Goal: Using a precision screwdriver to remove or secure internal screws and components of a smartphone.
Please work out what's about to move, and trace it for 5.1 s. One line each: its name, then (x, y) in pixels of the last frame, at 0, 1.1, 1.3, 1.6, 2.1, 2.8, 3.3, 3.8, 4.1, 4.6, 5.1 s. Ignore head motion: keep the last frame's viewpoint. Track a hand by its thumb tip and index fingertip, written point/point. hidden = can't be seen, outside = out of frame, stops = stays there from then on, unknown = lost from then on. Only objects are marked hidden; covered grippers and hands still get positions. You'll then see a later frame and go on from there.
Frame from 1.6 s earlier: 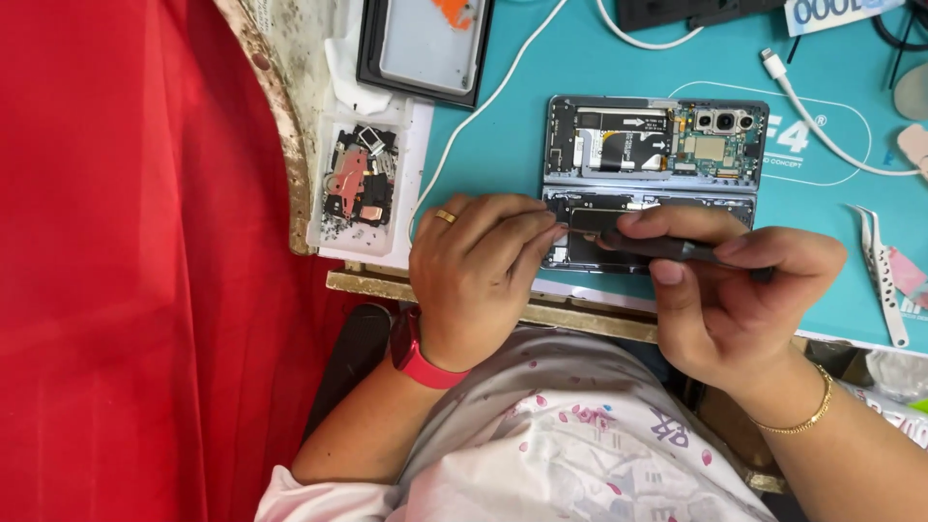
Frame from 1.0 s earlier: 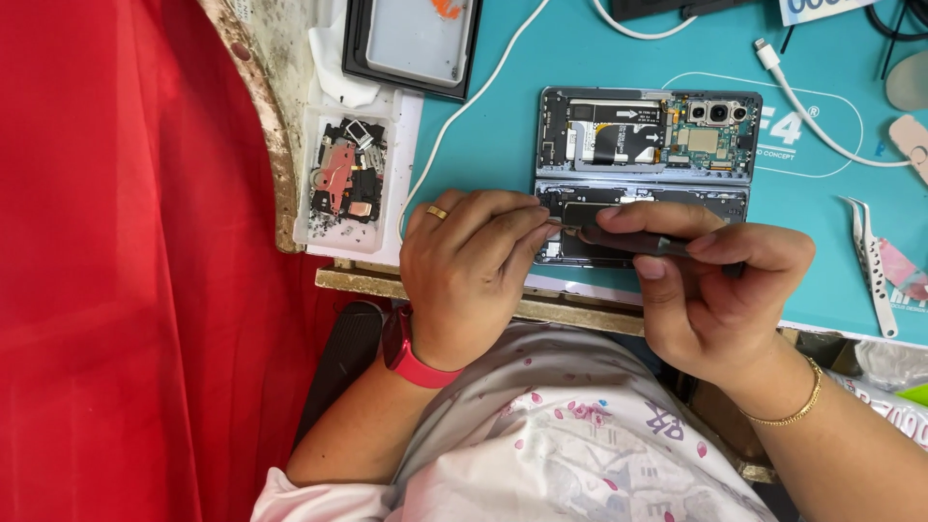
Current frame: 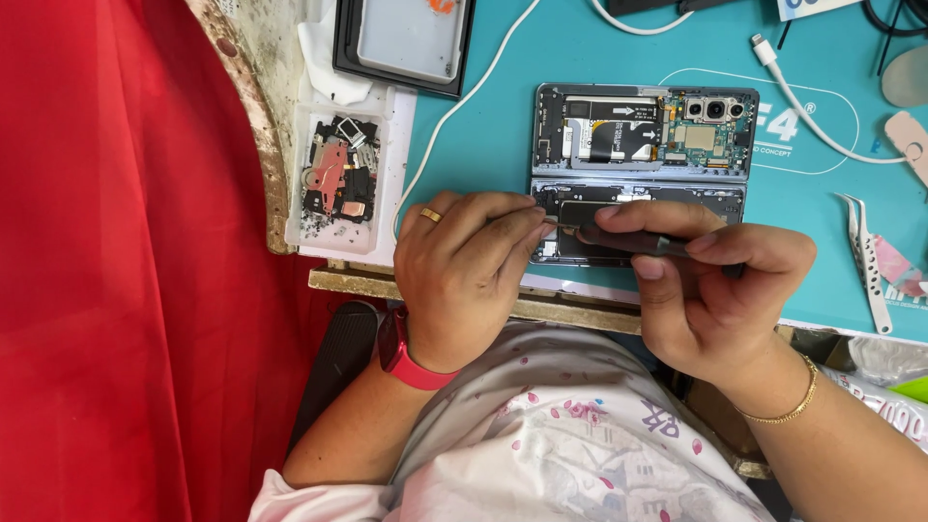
black precision screwdriver: (648, 242) hidden hidden hidden (597, 244) (576, 244) (621, 205) (607, 216) (607, 216) (631, 209) (623, 204)
left hand: (546, 215)/(540, 221) (487, 247)/(476, 263) (475, 244)/(464, 258) (499, 223)/(501, 234) (482, 215)/(502, 217) (515, 214)/(505, 227) (520, 214)/(505, 231) (515, 213)/(504, 228) (515, 215)/(506, 228) (493, 204)/(500, 202) (490, 205)/(499, 205)
right hand: (650, 260)/(715, 257) (528, 250)/(564, 229) (582, 233)/(544, 228) (552, 250)/(589, 224) (540, 271)/(597, 231) (547, 259)/(601, 256) (607, 224)/(680, 199) (600, 231)/(665, 215) (599, 231)/(668, 218) (625, 216)/(683, 177) (615, 216)/(665, 173)

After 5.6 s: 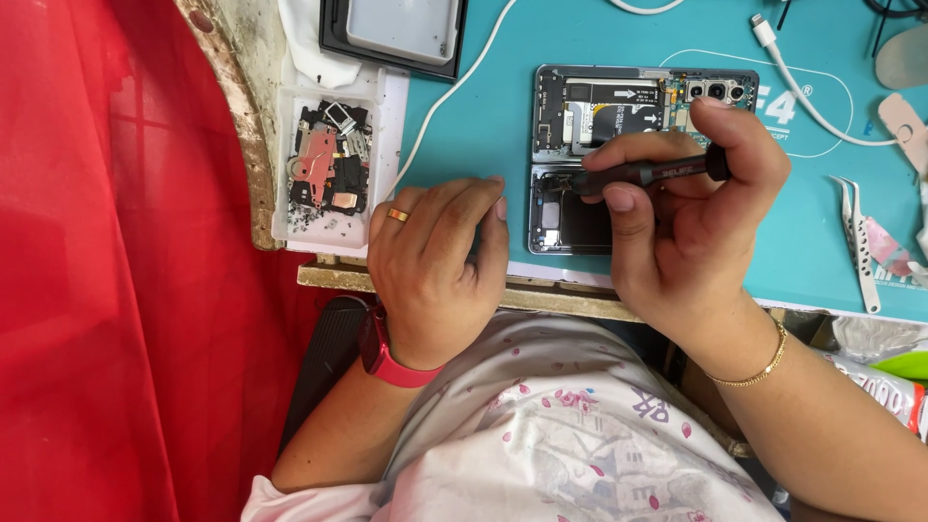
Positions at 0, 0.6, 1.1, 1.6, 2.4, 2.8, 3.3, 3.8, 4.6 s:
black precision screwdriver: (645, 173) hidden hidden hidden (614, 105) outside (925, 200) (871, 216) (888, 220)
left hand: (486, 194)/(500, 194) (484, 196)/(500, 194) (513, 220)/(545, 211) (507, 229)/(534, 225) (514, 237)/(534, 214) (508, 238)/(526, 218) (662, 234)/(676, 201) (726, 227)/(734, 222) (734, 222)/(711, 236)
right hand: (622, 188)/(695, 122) (590, 198)/(574, 171) (602, 178)/(572, 160) (600, 167)/(543, 167) (578, 142)/(642, 80) outside outside (880, 231)/outside (898, 238)/outside

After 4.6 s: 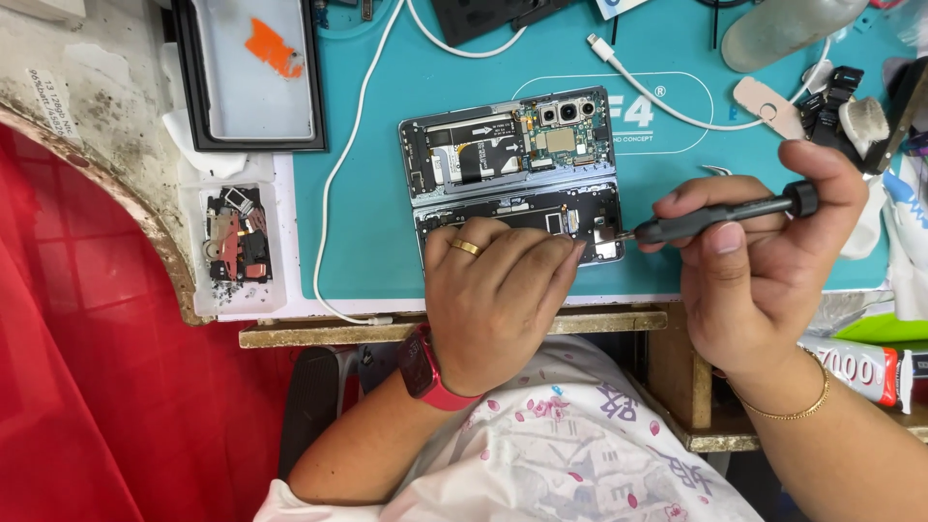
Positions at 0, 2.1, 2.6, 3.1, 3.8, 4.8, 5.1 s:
black precision screwdriver: (716, 216) (693, 169) (693, 174) (688, 182) (749, 209) (803, 207) (760, 234)
right hand: (724, 232)/(784, 162) (680, 184)/(708, 146) (642, 186)/(665, 177) (665, 195)/(710, 155) (715, 225)/(792, 174) (768, 214)/(902, 133) (714, 228)/(714, 218)

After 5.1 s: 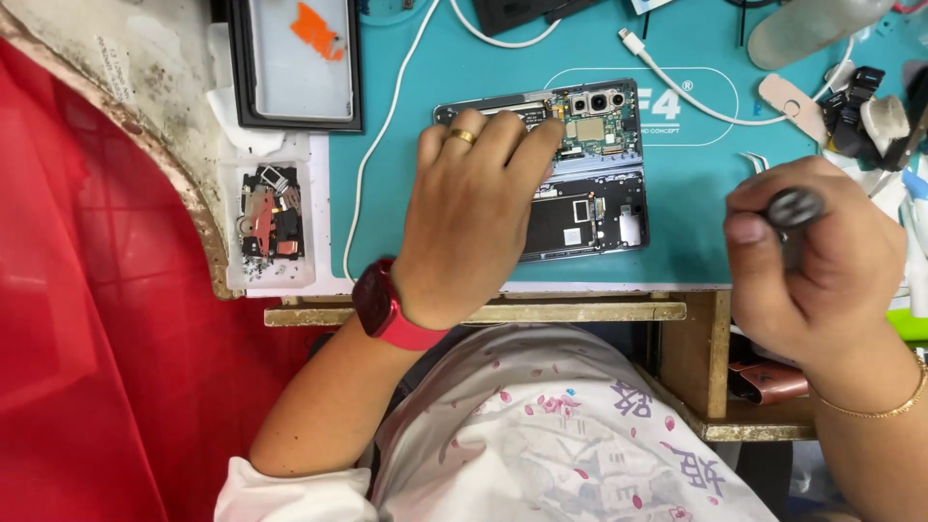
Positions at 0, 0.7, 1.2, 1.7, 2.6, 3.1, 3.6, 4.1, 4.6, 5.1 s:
black precision screwdriver: (793, 218) (583, 217) (545, 230) (599, 218) (720, 225) (717, 223) (853, 180) (758, 123) (761, 131) (766, 137)
black internal phone cover with flat charging coil sheet: (528, 12) (528, 12) (528, 12) (528, 12) (528, 12) (528, 12) (528, 12) outside outside (653, 186)
left hand: (514, 152)/(557, 129) (471, 137)/(475, 82) (466, 149)/(472, 81) (486, 158)/(491, 85) (560, 190)/(541, 128) (559, 191)/(558, 136) (509, 209)/(503, 134) (544, 38)/outside (523, 30)/outside (603, 231)/(661, 130)
right hand: (748, 212)/(747, 204) (619, 188)/(598, 190) (585, 196)/(558, 205) (630, 186)/(619, 190) (729, 202)/(719, 207) (729, 199)/(717, 205) (826, 156)/(829, 144) (783, 167)/(773, 101) (765, 159)/(785, 105) (691, 217)/(698, 154)

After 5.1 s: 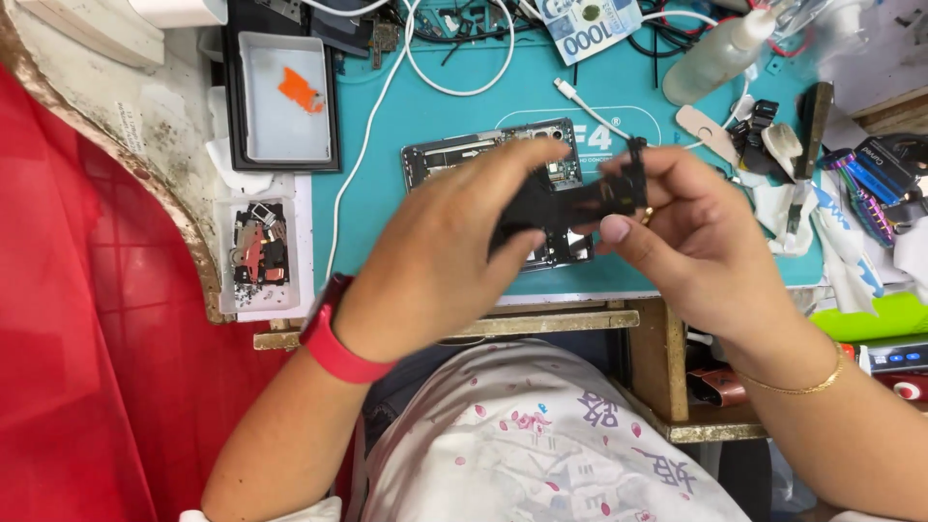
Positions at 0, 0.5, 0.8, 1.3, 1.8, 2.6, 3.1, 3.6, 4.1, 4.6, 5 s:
black internal phone cover with flat charging coil sheet: (573, 203) (594, 238) (587, 257) (585, 270) (599, 285) (602, 288) (605, 295) (610, 299) (576, 246) (549, 158) (553, 128)
left hand: (533, 242)/(563, 157) (558, 248)/(562, 237) (573, 273)/(559, 247) (562, 273)/(564, 273) (568, 296)/(578, 294) (557, 296)/(574, 291) (561, 305)/(574, 297) (571, 326)/(576, 310) (544, 266)/(530, 255) (530, 162)/(518, 156) (486, 124)/(488, 93)
right hand: (608, 227)/(610, 176) (618, 241)/(629, 228) (615, 254)/(635, 244) (589, 275)/(616, 248) (601, 281)/(629, 254) (611, 278)/(623, 252) (616, 283)/(629, 260) (625, 286)/(636, 266) (601, 259)/(618, 239) (591, 179)/(615, 129) (603, 170)/(604, 100)

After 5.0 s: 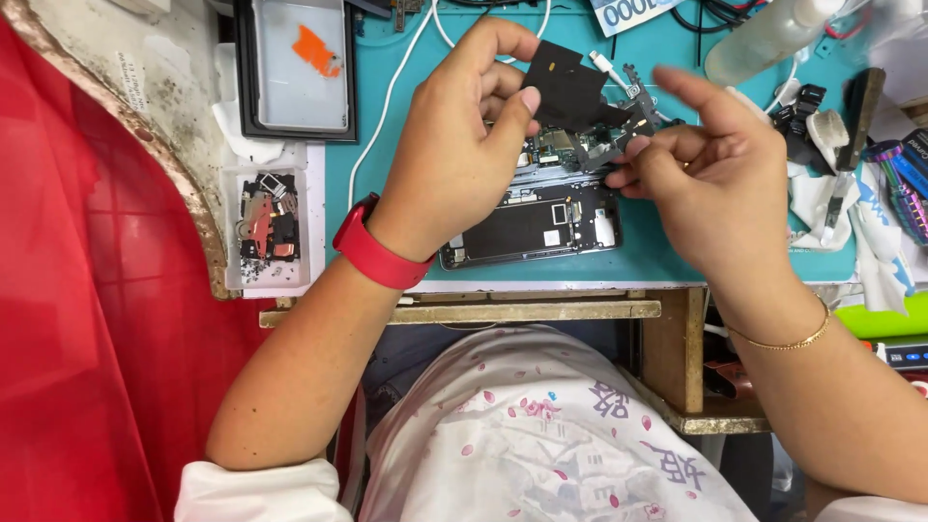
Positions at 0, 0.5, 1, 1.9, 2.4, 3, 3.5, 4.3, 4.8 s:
black internal phone cover with flat charging coil sheet: (589, 104) (558, 96) (554, 97) (559, 106) (547, 114) (544, 114) stops
left hand: (528, 95)/(533, 60) (495, 71)/(508, 34) (489, 69)/(525, 41) (491, 82)/(512, 44) (480, 87)/(499, 53) (493, 125)/(508, 104) (539, 203)/(538, 168) (583, 226)/(581, 173) (618, 238)/(600, 155)
right hand: (644, 151)/(650, 75) (611, 158)/(603, 141) (623, 146)/(614, 86) (616, 134)/(620, 86) (615, 105)/(613, 54) (618, 107)/(612, 45) (683, 113)/(661, 96) (641, 172)/(617, 166) (674, 120)/(616, 101)

